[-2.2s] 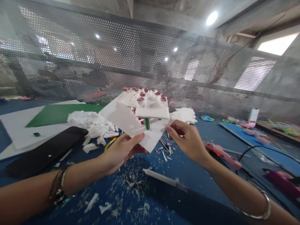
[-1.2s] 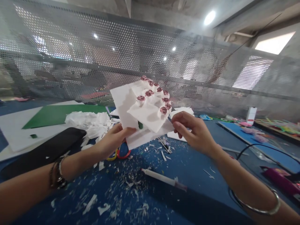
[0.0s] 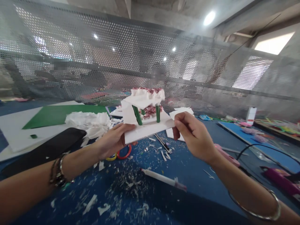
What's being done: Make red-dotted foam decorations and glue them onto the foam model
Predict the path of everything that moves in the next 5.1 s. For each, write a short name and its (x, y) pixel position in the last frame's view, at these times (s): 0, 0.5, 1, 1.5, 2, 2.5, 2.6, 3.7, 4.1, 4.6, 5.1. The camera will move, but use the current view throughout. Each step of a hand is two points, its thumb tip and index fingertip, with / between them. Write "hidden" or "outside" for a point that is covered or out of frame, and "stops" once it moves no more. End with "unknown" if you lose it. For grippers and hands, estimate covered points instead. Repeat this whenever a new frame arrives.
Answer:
white foam model with green pillars and red-dotted decorations: (145, 115) (141, 112) (146, 116) (147, 115) (144, 113) (144, 114) (144, 114) (140, 112) (140, 114) (137, 113) (128, 108)
left hand: (137, 127)/(139, 127) (132, 122)/(128, 127) unknown
right hand: (175, 122)/(176, 130) (177, 124)/(177, 127) (166, 130)/(173, 140) (168, 128)/(176, 139) (172, 125)/(171, 130) (159, 140)/(152, 143) (159, 138)/(152, 141) (160, 159)/(154, 161) (161, 143)/(153, 136) (204, 121)/(195, 125) (217, 100)/(210, 100)

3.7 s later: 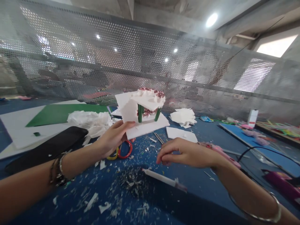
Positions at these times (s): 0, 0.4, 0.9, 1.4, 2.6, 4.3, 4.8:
white foam model with green pillars and red-dotted decorations: (142, 112) (142, 114) (138, 113) (130, 108) (128, 104) hidden hidden
left hand: (137, 123)/(138, 127) (140, 126)/(142, 126) (136, 123)/(139, 123) (129, 117)/(131, 116) (122, 113)/(124, 114) unknown
right hand: (161, 159)/(155, 161) (162, 144)/(154, 136) (206, 122)/(197, 126) (219, 101)/(212, 101) (174, 118)/(172, 128) (166, 126)/(171, 143) (178, 116)/(182, 133)

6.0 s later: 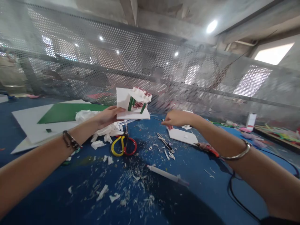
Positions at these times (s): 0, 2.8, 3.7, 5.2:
white foam model with green pillars and red-dotted decorations: (133, 104) hidden (145, 105) (151, 128)
scissors with red and yellow handles: (125, 142) (170, 140) (174, 137) (168, 126)
right hand: (163, 125)/(170, 131) (160, 138)/(165, 143) (165, 129)/(172, 143) (163, 121)/(162, 119)

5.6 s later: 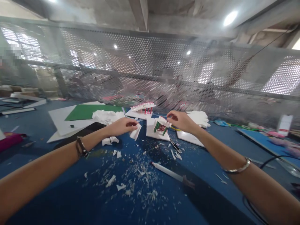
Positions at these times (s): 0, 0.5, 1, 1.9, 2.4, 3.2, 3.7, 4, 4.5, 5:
white tissue sheet: (135, 131) (155, 144) (156, 160) (157, 189) (157, 198) (173, 194) (158, 211) (157, 210) (163, 204) (163, 204)
left hand: (138, 128)/(139, 128) (153, 146)/(150, 146) (153, 169)/(152, 162) (143, 179)/(142, 169) (138, 168)/(142, 158) (141, 200)/(146, 192) unknown
right hand: (167, 119)/(166, 119) (152, 148)/(157, 153) (165, 151)/(165, 166) (170, 196)/(178, 208) (175, 213)/(171, 192) (194, 197)/(193, 202) outside outside/(150, 221) outside outside

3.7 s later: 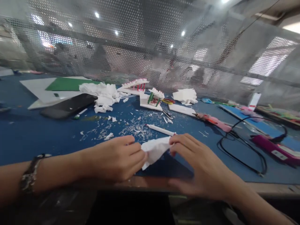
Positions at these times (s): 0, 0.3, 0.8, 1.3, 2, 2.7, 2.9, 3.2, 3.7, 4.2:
white tissue sheet: (154, 150) (153, 149) (158, 146) (158, 146) (158, 146) (158, 146) (158, 147) (158, 147) (158, 147) (160, 145)
right hand: (167, 177)/(168, 158) (147, 175)/(148, 156) (148, 170)/(151, 172) (151, 161)/(151, 168) (152, 158)/(154, 166) (150, 164)/(150, 168) (152, 160)/(152, 167) (153, 163)/(154, 169) (150, 167)/(149, 165) (150, 160)/(148, 162)

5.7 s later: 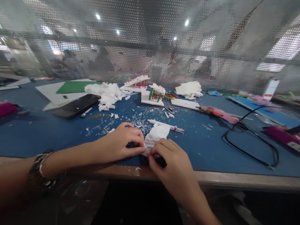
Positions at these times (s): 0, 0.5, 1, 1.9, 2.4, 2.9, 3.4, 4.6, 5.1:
white tissue sheet: (156, 137) (156, 136) (155, 138) (163, 126) (161, 125) (162, 127) (161, 124) (160, 115) (159, 115)
left hand: (146, 150)/(141, 154) (145, 150)/(138, 152) (140, 150)/(140, 150) (163, 118)/(154, 130) (153, 107)/(153, 113) (153, 110)/(153, 113) (153, 110)/(153, 112) (153, 113)/(149, 115) (153, 111)/(154, 108)
right hand: (152, 154)/(152, 161) (153, 154)/(152, 160) (152, 160)/(147, 159) (161, 116)/(160, 119) (153, 108)/(154, 108) (157, 109)/(156, 110) (155, 109)/(156, 110) (161, 110)/(154, 111) (158, 112)/(153, 112)

